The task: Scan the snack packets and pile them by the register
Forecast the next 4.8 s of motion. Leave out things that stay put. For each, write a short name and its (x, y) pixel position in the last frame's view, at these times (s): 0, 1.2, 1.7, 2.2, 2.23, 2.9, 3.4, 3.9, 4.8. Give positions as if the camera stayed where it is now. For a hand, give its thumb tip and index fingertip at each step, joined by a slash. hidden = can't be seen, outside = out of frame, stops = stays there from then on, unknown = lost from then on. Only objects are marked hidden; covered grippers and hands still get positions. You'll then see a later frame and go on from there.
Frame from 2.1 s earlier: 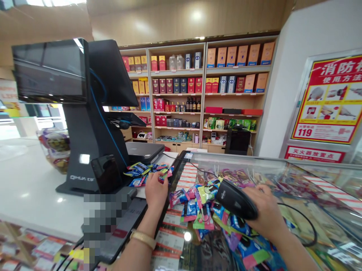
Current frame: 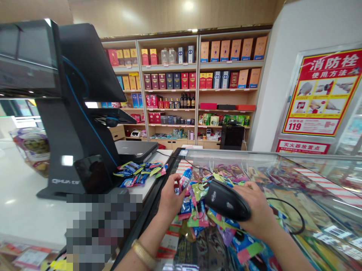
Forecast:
black barcode scanner: (227, 201) (237, 185) (234, 186) (233, 190) (233, 191) (227, 194) (237, 188) stops
blue snack packet with green and pink ends: hidden hidden hidden (171, 166) (172, 168) (183, 172) (199, 188) (212, 241) hidden
left hand: (184, 186)/(183, 180) (168, 174)/(168, 168) (152, 165)/(155, 165) (165, 165)/(165, 168) (166, 166)/(167, 169) (185, 180)/(179, 176) (195, 184)/(189, 184) (215, 224)/(219, 230) (156, 173)/(157, 169)
right hand: (231, 206)/(231, 205) (240, 192)/(238, 185) (239, 192)/(239, 190) (234, 197)/(236, 191) (235, 198)/(236, 192) (236, 201)/(234, 200) (239, 194)/(239, 190) (241, 192)/(240, 189) (241, 194)/(238, 187)

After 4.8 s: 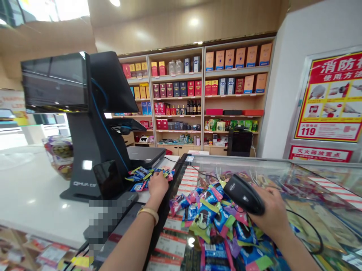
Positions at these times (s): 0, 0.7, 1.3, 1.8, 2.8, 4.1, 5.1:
black barcode scanner: (244, 195) (241, 196) (236, 203) (244, 195) (246, 192) (232, 204) (241, 199)
blue snack packet with green ends: hidden (175, 166) (191, 174) (196, 185) (224, 246) stops
blue snack packet: hidden hidden hidden hidden hidden (189, 178) (205, 257)
left hand: (163, 178)/(165, 174) (168, 172)/(174, 172) (188, 184)/(191, 184) (189, 185)/(194, 187) (175, 177)/(171, 170) (181, 182)/(185, 175) (190, 264)/(208, 244)
right hand: (249, 202)/(245, 195) (242, 202)/(244, 197) (241, 211)/(240, 211) (247, 203)/(244, 196) (251, 198)/(248, 193) (241, 212)/(237, 210) (245, 205)/(241, 198)

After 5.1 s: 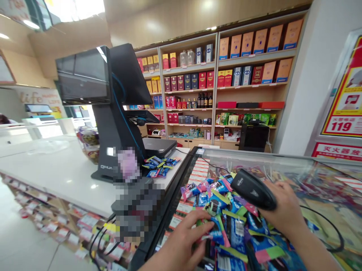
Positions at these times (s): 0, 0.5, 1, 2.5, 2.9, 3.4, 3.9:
black barcode scanner: (253, 190) (251, 192) (251, 194) (243, 198) (248, 194) stops
blue snack packet with green ends: hidden hidden hidden (197, 178) (213, 203) (212, 212) (212, 212)
left hand: (200, 241)/(218, 227) (178, 197)/(183, 182) (161, 165)/(153, 158) (193, 188)/(197, 167) (206, 217)/(211, 186) (167, 174)/(167, 168) (154, 171)/(156, 172)
right hand: (257, 196)/(253, 190) (253, 198)/(252, 192) (248, 201)/(250, 191) (254, 204)/(249, 203) (253, 199)/(251, 194) (251, 198)/(250, 193) (248, 201)/(249, 194)

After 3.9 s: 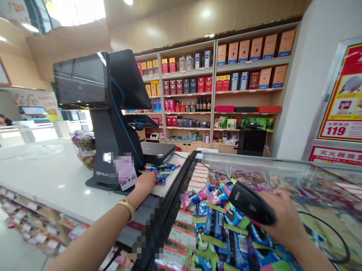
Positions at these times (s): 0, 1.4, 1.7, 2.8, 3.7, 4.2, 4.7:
black barcode scanner: (251, 203) (245, 217) (244, 216) (259, 197) (256, 203) (255, 201) (249, 206)
blue snack packet with green ends: hidden hidden hidden hidden hidden (163, 174) (185, 183)
left hand: (152, 178)/(154, 179) (193, 192)/(198, 181) unknown
right hand: (251, 210)/(252, 203) (253, 224)/(250, 220) (253, 224)/(250, 221) (263, 203)/(261, 199) (256, 208)/(257, 201) (255, 206)/(256, 200) (258, 212)/(253, 210)

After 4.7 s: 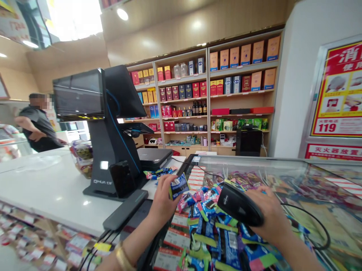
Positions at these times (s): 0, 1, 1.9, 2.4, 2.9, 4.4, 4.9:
black barcode scanner: (239, 205) (234, 211) (231, 217) (246, 197) (248, 196) (232, 216) (231, 217)
blue snack packet with green ends: (179, 186) hidden (195, 197) (207, 187) hidden hidden hidden
blue snack packet: hidden (164, 184) (164, 184) (164, 184) hidden (195, 187) (194, 188)
right hand: (247, 209)/(243, 208) (241, 215)/(239, 214) (237, 219)/(233, 216) (250, 204)/(249, 199) (252, 202)/(251, 197) (240, 217)/(235, 214) (240, 221)/(234, 217)

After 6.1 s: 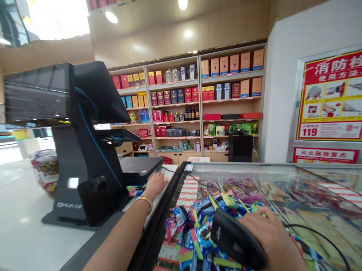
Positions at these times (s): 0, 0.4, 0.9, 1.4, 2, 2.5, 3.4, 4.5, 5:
black barcode scanner: (236, 239) (232, 242) (232, 241) (233, 236) (235, 235) (237, 229) (237, 231) (238, 230) (236, 236)
blue and peach snack packet: hidden hidden (156, 183) (175, 193) (190, 214) (188, 210) (186, 248) stops
blue snack packet with green ends: hidden hidden hidden hidden hidden hidden hidden (178, 195) (190, 210)
left hand: (165, 181)/(165, 178) (164, 187)/(162, 184) (157, 186)/(155, 177) (170, 193)/(178, 192) (187, 204)/(196, 212) (192, 208)/(191, 197) (154, 193)/(151, 187) (172, 189)/(183, 191) (185, 199)/(195, 210)
right hand: (242, 238)/(239, 236) (239, 239)/(235, 236) (240, 241)/(236, 240) (239, 240)/(237, 237) (244, 242)/(243, 240) (249, 237)/(243, 232) (247, 236)/(239, 228) (248, 237)/(242, 231) (244, 240)/(243, 240)

